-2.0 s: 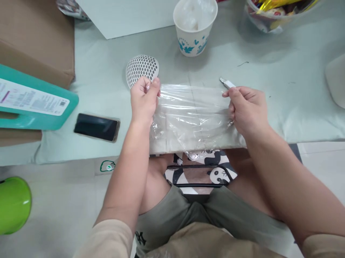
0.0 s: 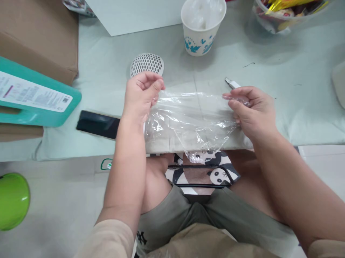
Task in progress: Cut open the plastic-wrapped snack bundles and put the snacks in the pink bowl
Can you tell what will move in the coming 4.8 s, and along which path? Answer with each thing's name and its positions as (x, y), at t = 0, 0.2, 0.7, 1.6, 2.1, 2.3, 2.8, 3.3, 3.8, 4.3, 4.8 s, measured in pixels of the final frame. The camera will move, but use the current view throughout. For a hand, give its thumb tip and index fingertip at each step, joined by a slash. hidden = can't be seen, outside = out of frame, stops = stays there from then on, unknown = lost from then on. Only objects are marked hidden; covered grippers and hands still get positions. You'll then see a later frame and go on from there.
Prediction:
clear plastic wrap: (194, 123) (188, 122) (189, 124) (192, 133) (192, 133) (192, 134) (194, 133) (198, 136) (202, 138) (206, 139) (207, 132)
left hand: (171, 76)/(160, 83) (148, 64)/(142, 71) (159, 82)/(142, 70) (209, 107)/(204, 111) (206, 98)/(203, 104) (210, 109)/(211, 105) (208, 96)/(206, 105) (194, 108)/(193, 113) (197, 130)/(196, 125) (195, 128)/(193, 120) (188, 101)/(181, 107)
right hand: (225, 101)/(228, 96) (216, 110)/(219, 104) (221, 112)/(222, 107) (207, 116)/(210, 104) (207, 110)/(213, 118) (207, 110)/(214, 120) (209, 111)/(210, 116) (221, 108)/(223, 118) (231, 113)/(238, 127) (239, 111)/(243, 123) (243, 110)/(248, 123)

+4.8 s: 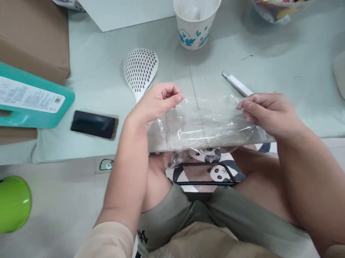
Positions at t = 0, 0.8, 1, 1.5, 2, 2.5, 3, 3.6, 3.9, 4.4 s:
clear plastic wrap: (205, 129) (208, 129) (207, 130) (200, 136) (199, 139) (212, 138) (212, 143) (215, 143) (208, 137) (205, 134)
left hand: (184, 97)/(177, 103) (191, 114)/(188, 107) (191, 110)/(189, 110) (197, 115)/(196, 110) (185, 118)/(191, 116) (171, 118)/(175, 114) (193, 111)/(191, 111) (173, 119)/(179, 115) (168, 114)/(174, 114) (160, 108)/(164, 106)
right hand: (241, 105)/(247, 118) (254, 90)/(246, 106) (250, 91)/(244, 107) (232, 97)/(232, 115) (224, 101)/(219, 115) (259, 81)/(246, 98) (256, 84)/(238, 101) (252, 85)/(241, 102) (250, 86)/(240, 102) (249, 86)/(240, 101)

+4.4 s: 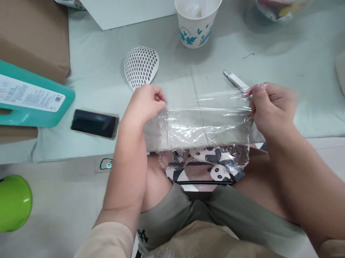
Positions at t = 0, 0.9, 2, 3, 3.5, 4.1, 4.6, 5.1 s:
clear plastic wrap: (206, 133) (213, 126) (217, 120) (209, 124) (210, 123) (207, 117) (198, 114) (192, 114)
white utility knife: (240, 84) (240, 84) (240, 84) (240, 84) (240, 84) (240, 84) (238, 89) (232, 91)
left hand: (160, 107)/(164, 105) (170, 102)/(168, 98) (166, 99)/(167, 103) (161, 91)/(162, 93) (162, 94)/(161, 87) (166, 90)/(166, 84) (150, 65)/(144, 67) (152, 70)/(137, 67)
right hand: (250, 85)/(240, 100) (269, 79)/(256, 95) (225, 108)/(222, 80) (171, 148)/(163, 135) (171, 148)/(164, 135) (178, 148)/(164, 138) (243, 94)/(248, 86) (231, 103)/(237, 94)

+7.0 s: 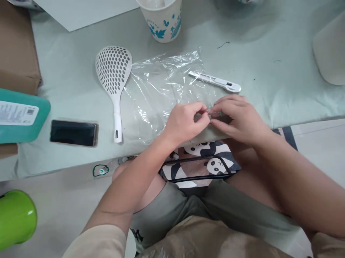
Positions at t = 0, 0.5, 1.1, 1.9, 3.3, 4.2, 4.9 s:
left hand: (204, 114)/(204, 121) (204, 112)/(194, 127) (203, 109)/(198, 123) (201, 109)/(193, 124) (201, 109)/(198, 123) (199, 112)/(192, 127) (205, 121)/(200, 129)
right hand: (210, 120)/(207, 118) (213, 111)/(208, 115) (202, 116)/(200, 108) (203, 113)/(199, 112) (219, 103)/(213, 103) (207, 114)/(205, 107) (218, 121)/(221, 127)

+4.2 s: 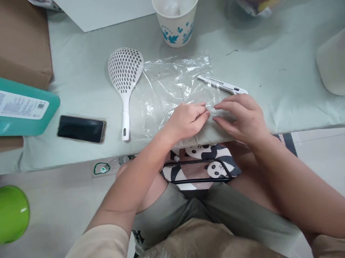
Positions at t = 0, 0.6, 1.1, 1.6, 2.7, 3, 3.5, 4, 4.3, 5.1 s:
clear plastic wrap: (177, 95) (178, 95) (190, 105) (188, 102) (192, 104) (196, 106) (198, 117) (196, 101) (197, 99) (191, 96)
left hand: (208, 113)/(200, 127) (214, 123)/(208, 130) (145, 88)/(147, 90) (161, 111)/(155, 93) (150, 107)/(150, 100) (151, 103)/(144, 104) (144, 83)/(135, 91) (153, 82)/(150, 89) (160, 88)/(151, 92) (159, 97)/(157, 94)
right hand: (216, 116)/(213, 109) (227, 123)/(229, 129) (235, 98)/(237, 105) (229, 95)/(226, 84) (235, 106)/(231, 96) (242, 100)/(244, 104) (243, 94)/(245, 101) (226, 93)/(242, 93) (227, 85)/(243, 85) (216, 105)/(219, 99)

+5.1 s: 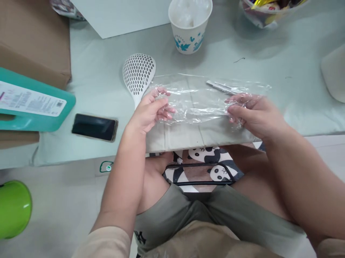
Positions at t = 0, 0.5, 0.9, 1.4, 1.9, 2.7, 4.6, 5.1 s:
clear plastic wrap: (201, 99) (204, 94) (202, 104) (200, 100) (203, 97) (189, 119) (217, 105) (206, 125)
left hand: (170, 99)/(168, 96) (159, 92)/(157, 89) (145, 77)/(154, 96) (166, 100)/(159, 93) (161, 90)/(156, 90) (181, 88)/(159, 59) (219, 98)/(227, 92) (210, 108)/(212, 108)
right hand: (225, 108)/(227, 102) (239, 99)/(243, 89) (267, 81)/(242, 106) (231, 103)/(237, 103) (243, 100)/(247, 96) (196, 147)/(191, 152) (205, 128)/(208, 139) (210, 140)/(205, 148)

